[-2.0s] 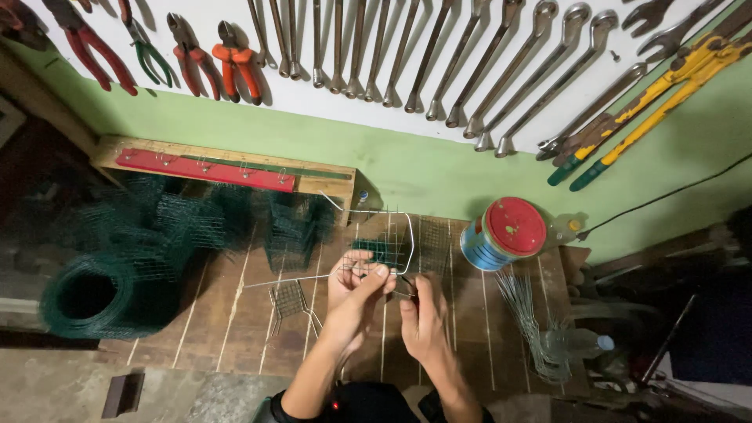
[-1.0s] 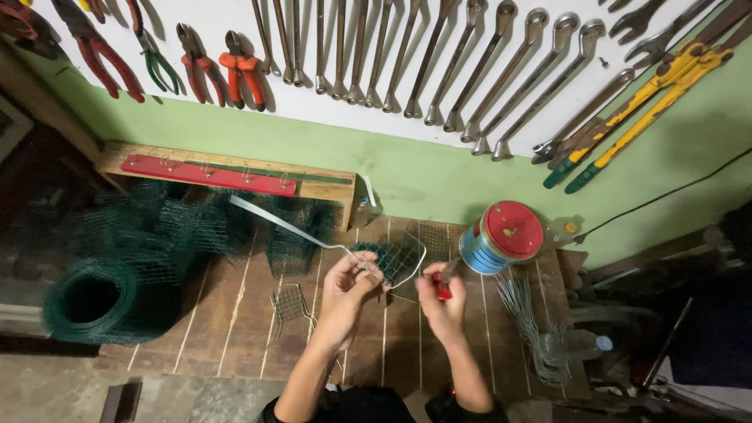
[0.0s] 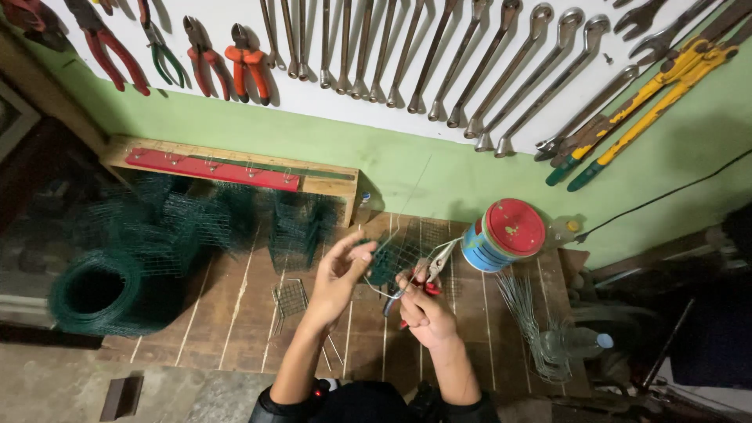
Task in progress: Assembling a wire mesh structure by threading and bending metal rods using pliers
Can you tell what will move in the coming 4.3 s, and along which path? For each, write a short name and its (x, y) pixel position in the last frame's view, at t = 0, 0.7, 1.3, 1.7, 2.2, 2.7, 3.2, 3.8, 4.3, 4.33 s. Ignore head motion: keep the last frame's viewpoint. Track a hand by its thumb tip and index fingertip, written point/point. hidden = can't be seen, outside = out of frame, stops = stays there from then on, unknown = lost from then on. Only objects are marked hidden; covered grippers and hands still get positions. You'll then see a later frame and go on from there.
red-handled needle-nose pliers: (432, 275) (435, 280) (431, 275) (436, 275) (436, 281) (445, 280) (465, 281) (477, 278) (468, 276) (467, 279)
wire mesh piece with bent metal rod frame: (399, 264) (411, 250) (415, 245) (405, 244) (405, 249) (426, 248) (445, 258) (452, 251) (443, 247) (442, 247)
left hand: (371, 259)/(367, 235) (393, 284)/(394, 272) (392, 285)/(398, 267) (395, 285)/(394, 274) (398, 293)/(387, 288) (397, 272)/(396, 257) (423, 273)/(420, 264) (430, 272)/(422, 273) (441, 283)/(445, 265) (442, 283)/(445, 264)
right hand: (409, 289)/(421, 280) (407, 284)/(417, 276) (407, 279)/(408, 267) (413, 271)/(415, 267) (412, 275)/(417, 274) (421, 274)/(422, 273) (438, 277)/(445, 273) (452, 279)/(463, 275) (469, 269)/(455, 266) (469, 272)/(454, 273)

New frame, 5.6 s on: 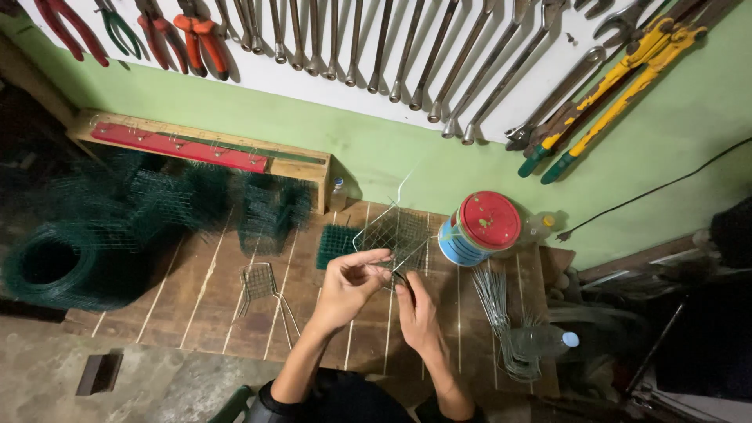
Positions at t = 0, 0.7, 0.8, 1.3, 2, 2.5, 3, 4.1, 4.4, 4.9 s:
red-handled needle-nose pliers: (404, 282) (404, 287) (402, 287) (408, 293) (383, 274) (361, 263) (347, 267) (386, 259) (383, 259) (383, 266)
wire mesh piece with bent metal rod frame: (387, 236) (394, 246) (394, 244) (402, 262) (365, 234) (352, 226) (331, 223) (330, 222) (330, 218) (339, 221)
left hand: (384, 275)/(387, 253) (380, 289)/(392, 263) (378, 289)/(391, 263) (381, 292)/(394, 274) (360, 263)/(363, 246) (336, 260)/(343, 238) (322, 257)/(325, 235) (311, 258)/(320, 227) (323, 258)/(321, 210) (339, 258)/(335, 214)
right hand: (400, 285)/(400, 280) (396, 290)/(396, 275) (396, 290)/(394, 277) (394, 293)/(394, 278) (379, 281)/(388, 267) (357, 270)/(361, 263) (343, 271)/(348, 265) (373, 251)/(366, 243) (374, 248)/(368, 244) (378, 253)/(373, 249)

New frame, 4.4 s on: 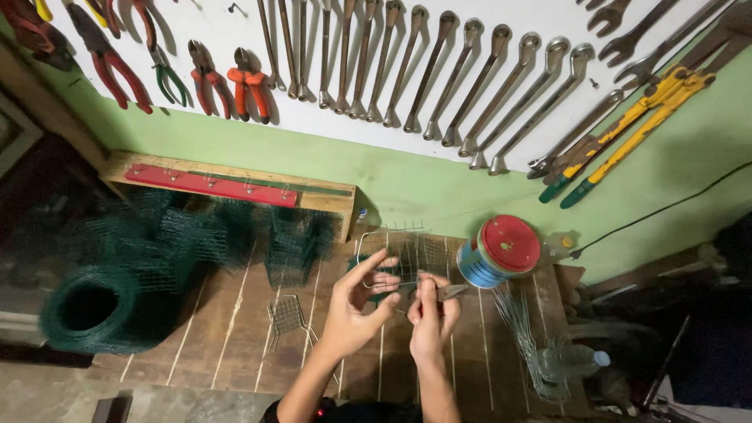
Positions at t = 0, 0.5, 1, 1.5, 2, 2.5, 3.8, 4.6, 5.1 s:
red-handled needle-nose pliers: (439, 295) (439, 302) (440, 309) (443, 309) (439, 309) (435, 305) (446, 291) (454, 299) (460, 308)
wire mesh piece with bent metal rod frame: (390, 258) (397, 260) (402, 264) (406, 266) (402, 265) (394, 265) (421, 257) (430, 263) (437, 276)
left hand: (391, 298)/(388, 253) (404, 297)/(399, 255) (405, 295)/(393, 257) (404, 302)/(401, 263) (403, 295)/(394, 269) (396, 290)/(390, 269) (438, 285)/(437, 266) (443, 294)/(443, 276) (436, 303)/(438, 281)
right hand: (430, 285)/(422, 280) (434, 289)/(426, 285) (433, 293)/(425, 295) (435, 296)/(430, 291) (432, 296)/(424, 290) (427, 294)/(418, 290) (449, 301)/(449, 286) stops

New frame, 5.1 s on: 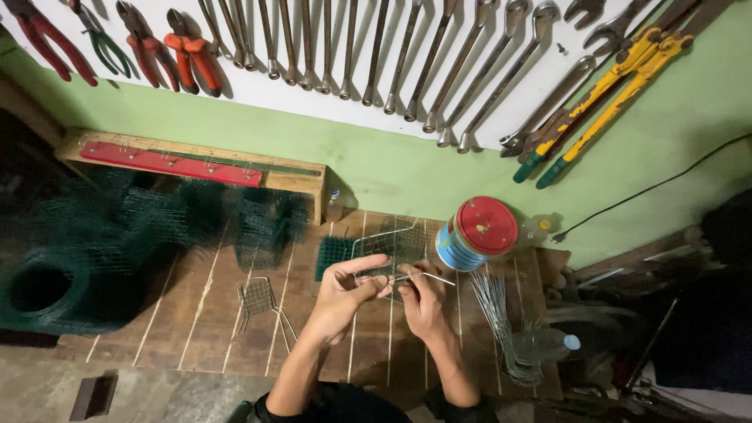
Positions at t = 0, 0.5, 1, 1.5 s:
wire mesh piece with bent metal rod frame: (385, 253) (390, 256) (394, 267) (376, 253)

